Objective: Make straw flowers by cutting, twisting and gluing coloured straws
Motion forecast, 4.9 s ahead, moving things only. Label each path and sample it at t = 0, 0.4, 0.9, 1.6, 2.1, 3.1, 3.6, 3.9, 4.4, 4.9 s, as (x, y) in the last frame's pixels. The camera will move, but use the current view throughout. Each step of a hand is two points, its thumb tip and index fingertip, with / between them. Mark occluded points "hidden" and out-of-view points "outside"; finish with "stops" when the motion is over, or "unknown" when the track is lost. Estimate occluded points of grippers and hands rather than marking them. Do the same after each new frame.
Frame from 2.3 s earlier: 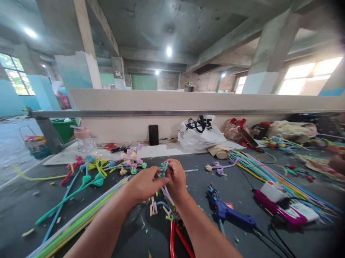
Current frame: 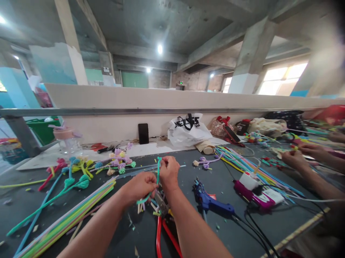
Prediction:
green fuzzy straw with twisted end: (158, 181) (137, 191) (134, 192) (138, 196) (137, 193) (127, 202) (134, 192) (137, 187) (134, 195) (131, 204)
left hand: (161, 185)/(157, 187) (152, 166)/(147, 173) (150, 165)/(146, 171) (152, 168)/(148, 174) (152, 167)/(149, 173) (150, 170)/(145, 177) (148, 170)/(145, 172) (146, 171)/(143, 174) (147, 172)/(145, 173) (149, 173)/(145, 166)
right hand: (163, 160)/(162, 161) (152, 164)/(150, 166) (151, 164)/(149, 166) (154, 164)/(153, 169) (153, 164)/(152, 167) (148, 168)/(148, 174) (147, 172)/(148, 178) (146, 176)/(146, 181) (146, 174)/(148, 181) (148, 169)/(147, 174)

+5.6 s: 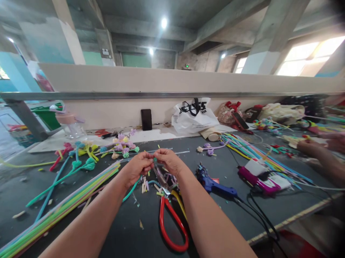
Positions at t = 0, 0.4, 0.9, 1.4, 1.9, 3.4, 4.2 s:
green fuzzy straw with twisted end: (135, 184) (141, 187) (140, 188) (140, 192) (141, 189) (145, 158) (140, 163)
left hand: (156, 160)/(154, 159) (158, 159)/(153, 163) (156, 158)/(153, 163) (157, 159)/(154, 164) (158, 158)/(154, 164) (145, 164)/(146, 165) (130, 169)/(130, 172)
right hand: (154, 154)/(156, 157) (152, 152)/(156, 157) (156, 149)/(154, 155) (152, 154)/(156, 157) (154, 155)/(156, 157) (163, 144)/(164, 147) (197, 176)/(188, 168)

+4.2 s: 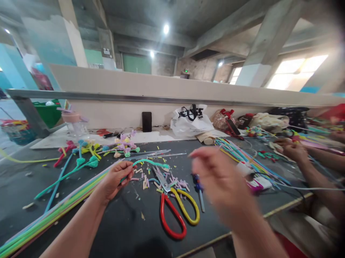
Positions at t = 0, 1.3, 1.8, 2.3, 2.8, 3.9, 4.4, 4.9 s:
green fuzzy straw with twisted end: (142, 161) (147, 210) stops
scissors with red and yellow handles: (168, 191) (189, 183) (190, 209) (182, 201) (175, 195) (176, 196) (176, 195) hidden
bundle of pastel fuzzy straws: (62, 206) (62, 206) (62, 206) (62, 206) (62, 206) (84, 191) (87, 189) (87, 192)
left hand: (135, 167)/(134, 170) (135, 177)/(139, 171) (152, 166)/(151, 161) (141, 176)/(145, 177) (98, 176)/(102, 175) (108, 172)/(113, 171) (101, 170)/(104, 172) (105, 175)/(110, 176)
right hand: (195, 172)/(188, 165) (209, 205)/(187, 185) (203, 237)/(188, 228) unknown

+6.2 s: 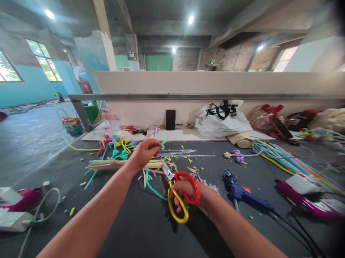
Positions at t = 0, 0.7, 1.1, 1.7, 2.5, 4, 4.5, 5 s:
scissors with red and yellow handles: (174, 179) (177, 178) (180, 174) (175, 178) (172, 179) (175, 178) (218, 167) (193, 191)
plain green fuzzy straw: hidden hidden hidden hidden hidden (179, 142) (163, 160) (174, 166)
bundle of pastel fuzzy straws: (123, 165) (135, 177) (132, 176) (135, 176) (135, 174) (116, 174) stops
left hand: (160, 148)/(161, 147) (140, 169)/(145, 162) (138, 171)/(140, 171) (141, 166)/(144, 164) (141, 165)/(146, 163) (178, 145)/(182, 143) (170, 158)/(169, 162) (177, 168)/(176, 171)
right hand: (172, 189)/(172, 193) (177, 185)/(173, 188) (182, 181)/(178, 185) (175, 187)/(171, 189) (173, 187)/(166, 185) (178, 190)/(169, 186) (209, 182)/(202, 163) (188, 201)/(190, 182)

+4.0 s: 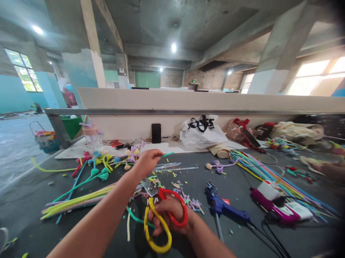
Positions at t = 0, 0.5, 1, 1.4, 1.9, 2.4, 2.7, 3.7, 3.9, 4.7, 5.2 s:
scissors with red and yellow handles: (155, 196) (192, 181) (173, 209) (172, 209) (189, 208) (174, 219) (175, 221) (177, 214) (178, 212) (176, 216) (173, 219)
plain green fuzzy straw: (161, 156) (144, 177) (154, 182) (156, 186) (154, 188) (156, 194) (158, 194) (156, 195) (158, 195) (132, 224) (128, 230)
left hand: (160, 160)/(164, 157) (150, 174)/(150, 178) (156, 184)/(156, 188) (158, 187)/(158, 192) (152, 190)/(155, 189) (160, 193)/(160, 201) (160, 193)/(159, 201) (162, 194)/(158, 200) (162, 193)/(156, 201) (161, 190)/(160, 197) (162, 191)/(159, 199)
right hand: (157, 210)/(149, 206) (183, 198)/(179, 177) (167, 221)/(170, 199) (165, 221)/(168, 203) (182, 208)/(181, 211) (169, 230)/(172, 206) (171, 231)/(173, 207) (172, 219)/(174, 218) (172, 213)/(178, 225) (171, 223)/(172, 217) (170, 226)/(171, 217)

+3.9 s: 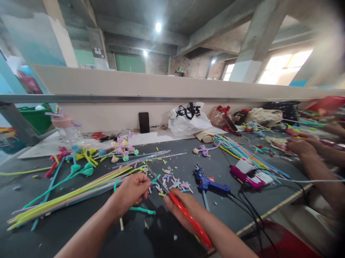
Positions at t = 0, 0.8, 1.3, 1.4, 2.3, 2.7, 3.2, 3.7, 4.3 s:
scissors with red and yellow handles: (171, 195) (169, 199) (167, 202) (167, 201) (172, 191) (167, 197) (165, 199) (170, 193) (169, 194)
plain green fuzzy straw: (150, 183) (125, 214) (122, 221) (122, 220) (123, 216) (127, 214) (126, 215) (132, 209) (132, 209)
right hand: (165, 197)/(171, 206) (165, 206)/(165, 200) (164, 209)/(165, 200) (163, 209)/(164, 201) (167, 195)/(172, 202) (162, 204)/(165, 204) (161, 205)/(164, 203) (165, 198)/(169, 205) (165, 200)/(170, 205)

